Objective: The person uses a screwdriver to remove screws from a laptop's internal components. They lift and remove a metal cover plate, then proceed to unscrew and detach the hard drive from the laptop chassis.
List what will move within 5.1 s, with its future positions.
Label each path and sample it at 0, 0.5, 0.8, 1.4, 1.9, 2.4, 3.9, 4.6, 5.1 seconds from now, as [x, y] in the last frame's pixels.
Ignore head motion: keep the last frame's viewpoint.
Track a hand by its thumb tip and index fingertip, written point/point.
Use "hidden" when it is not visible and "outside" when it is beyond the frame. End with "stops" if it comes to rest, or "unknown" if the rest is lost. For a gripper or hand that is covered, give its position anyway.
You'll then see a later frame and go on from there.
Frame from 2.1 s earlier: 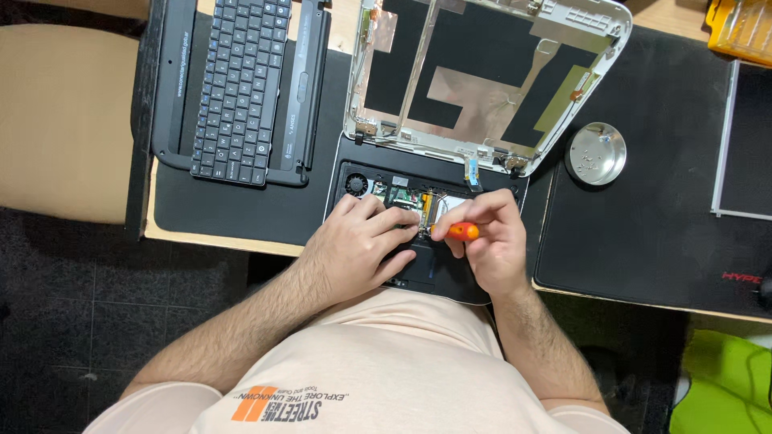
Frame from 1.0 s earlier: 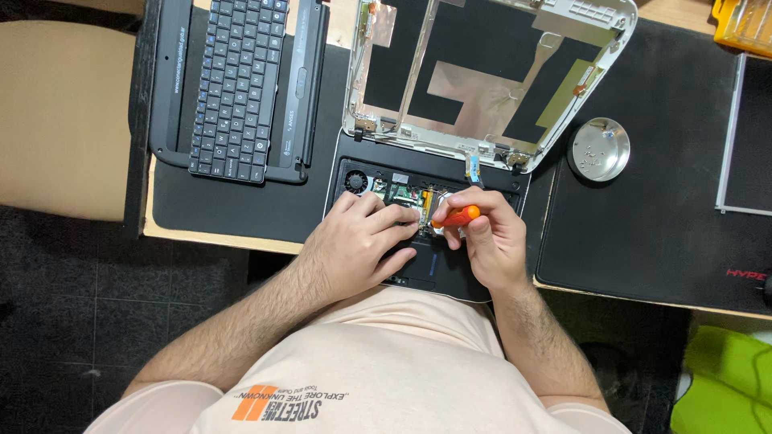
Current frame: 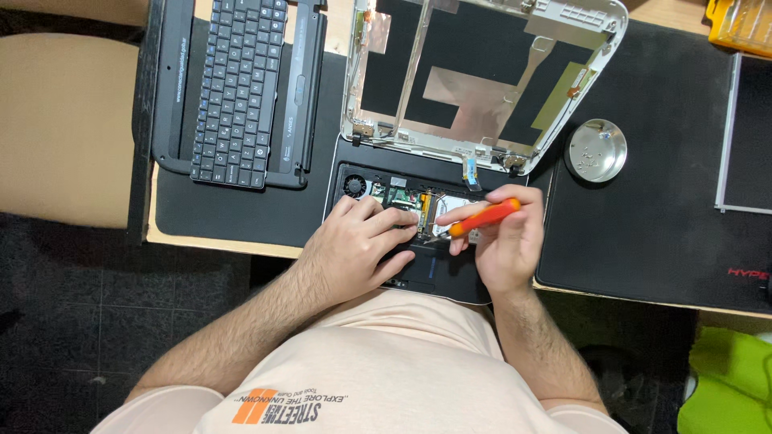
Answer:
orange-handled screwdriver: [475, 221] [671, 181] [689, 176] [652, 197] [540, 226] [510, 231] [464, 210] [454, 202] [450, 204]
left hand: [413, 251]/[410, 235] [415, 255]/[414, 231] [414, 251]/[413, 228] [414, 228]/[412, 212] [413, 228]/[418, 207] [407, 233]/[408, 212] [413, 239]/[416, 202] stops
right hand: [532, 216]/[496, 199] [646, 163]/[648, 166] [668, 158]/[674, 165] [635, 191]/[627, 189] [501, 226]/[528, 231] [503, 225]/[505, 230] [448, 204]/[443, 192] [449, 196]/[447, 195] [444, 193]/[442, 197]

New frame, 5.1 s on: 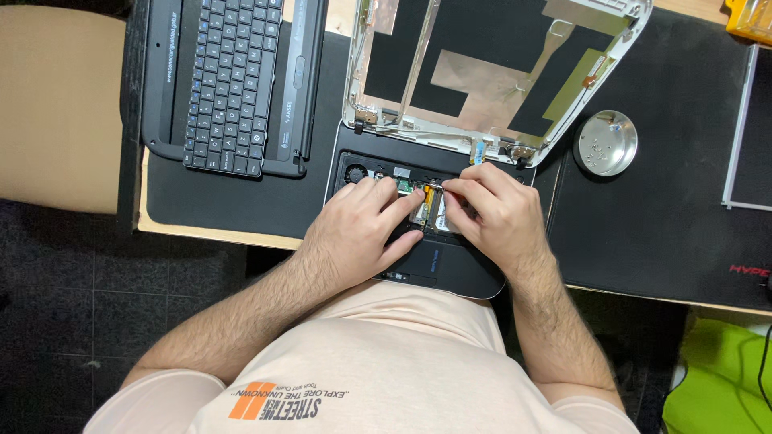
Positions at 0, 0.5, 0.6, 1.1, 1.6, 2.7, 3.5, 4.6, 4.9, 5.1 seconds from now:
orange-handled screwdriver: [456, 197] [464, 210] [457, 207] [443, 199] [443, 200] [499, 212] [519, 230] [537, 219] [551, 228] [566, 234]
hard drive in metal caddy: [444, 215] [444, 215] [444, 215] [444, 215] [444, 215] [444, 215] [473, 215] [487, 215] [498, 228] [513, 239]
left hand: [418, 232]/[420, 197] [418, 233]/[420, 198] [417, 232]/[419, 197] [417, 233]/[419, 197] [416, 233]/[418, 198] [431, 242]/[423, 195] stops
right hand: [450, 185]/[448, 190] [448, 195]/[448, 198] [445, 194]/[446, 200] [445, 194]/[444, 198] [442, 196]/[444, 199] [464, 199]/[482, 188] [506, 210]/[513, 223] [515, 204]/[524, 180] [525, 214]/[534, 191] [536, 224]/[545, 201]

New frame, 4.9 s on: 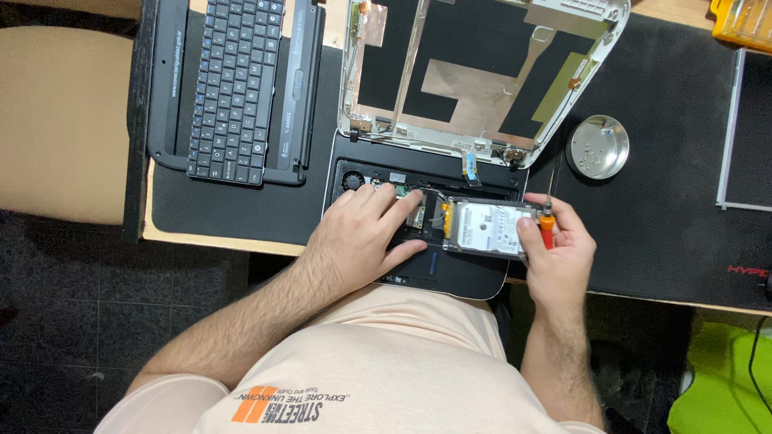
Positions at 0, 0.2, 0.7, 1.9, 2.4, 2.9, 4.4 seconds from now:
orange-handled screwdriver: [546, 230] [561, 236] [565, 232] [535, 207] [530, 235] [650, 248] [590, 257]
hard drive in metal caddy: [490, 228] [505, 239] [511, 240] [464, 250] [455, 244] [571, 244] [570, 232]
left hand: [423, 243]/[420, 194] [423, 243]/[421, 195] [431, 244]/[423, 192] [430, 265]/[438, 255] [434, 266]/[437, 252] [409, 237]/[397, 238] [467, 272]/[465, 241]
right hand: [521, 217]/[528, 194] [532, 226]/[540, 204] [537, 227]/[540, 207] [512, 191]/[505, 196] [476, 235]/[513, 236] [599, 237]/[633, 243] [555, 243]/[562, 231]

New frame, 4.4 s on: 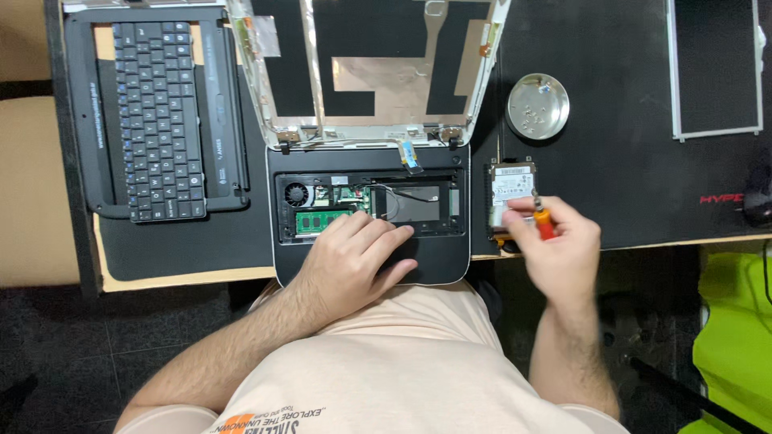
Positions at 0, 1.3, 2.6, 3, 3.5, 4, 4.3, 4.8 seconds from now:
orange-handled screwdriver: [543, 221] [409, 225] [388, 207] [382, 214] [396, 207] [403, 204] [406, 203] [423, 231]
green RAM module: [323, 222] [323, 222] [323, 222] [323, 222] [325, 225] [336, 222] [329, 224] [353, 246]
left hand: [416, 262]/[412, 230] [328, 238]/[314, 245] [288, 219]/[269, 166] [288, 220]/[275, 172] [303, 223]/[301, 210] [327, 220]/[323, 218] [322, 208]/[318, 209] [353, 238]/[357, 236]
right hand: [508, 213]/[511, 200] [390, 222]/[387, 216] [369, 213]/[386, 194] [363, 218]/[377, 201] [375, 212]/[384, 197] [382, 211]/[391, 195] [385, 211]/[392, 197] [374, 239]/[409, 246]

